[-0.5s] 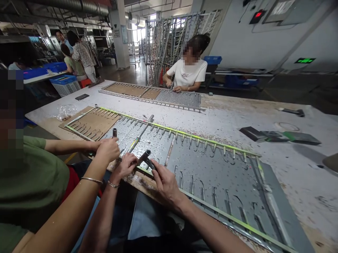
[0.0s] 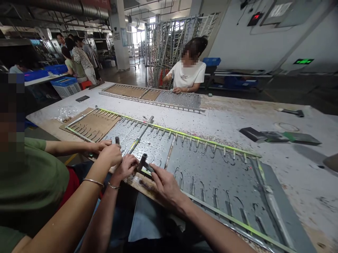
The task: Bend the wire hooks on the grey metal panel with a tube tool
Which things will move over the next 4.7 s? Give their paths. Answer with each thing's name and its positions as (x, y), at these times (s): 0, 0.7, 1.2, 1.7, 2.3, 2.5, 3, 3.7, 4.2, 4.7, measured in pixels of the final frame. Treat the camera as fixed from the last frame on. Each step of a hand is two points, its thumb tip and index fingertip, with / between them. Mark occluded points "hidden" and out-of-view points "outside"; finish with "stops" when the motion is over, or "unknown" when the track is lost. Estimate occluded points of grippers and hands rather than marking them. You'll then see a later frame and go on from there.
dark T-shaped metal tube tool: (145, 165) (150, 160) (159, 163) (158, 164) (157, 164) (157, 164) (156, 163) (149, 165) (148, 165) (145, 171)
right hand: (153, 173)/(148, 165) (156, 170)/(153, 161) (162, 169)/(161, 164) (161, 170)/(159, 165) (161, 170)/(159, 165) (161, 170)/(159, 165) (161, 170)/(158, 164) (156, 175)/(151, 165) (153, 177)/(149, 166) (152, 178)/(148, 169)

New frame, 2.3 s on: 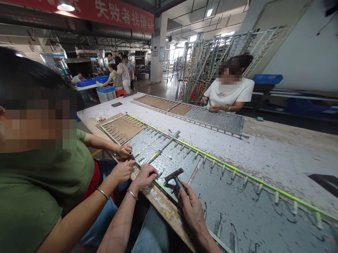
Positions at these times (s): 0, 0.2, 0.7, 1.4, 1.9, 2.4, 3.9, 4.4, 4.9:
dark T-shaped metal tube tool: (177, 181) (177, 181) (177, 179) (169, 177) (168, 178) (163, 182) (163, 183) (167, 179) (161, 182)
right hand: (181, 189)/(179, 183) (181, 188)/(179, 183) (181, 188)/(178, 181) (175, 191)/(172, 179) (172, 192)/(169, 179) (170, 193)/(167, 182) stops

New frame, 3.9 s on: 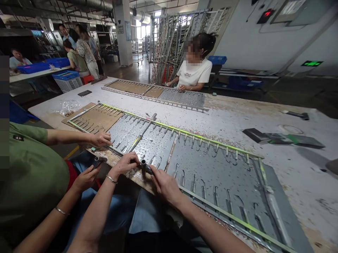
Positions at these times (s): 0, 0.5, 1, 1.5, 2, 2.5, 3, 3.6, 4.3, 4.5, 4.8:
dark T-shaped metal tube tool: (147, 167) (150, 163) (145, 168) (149, 163) (152, 159) (149, 160) (146, 163) (146, 164) (152, 156) (143, 166) (147, 161)

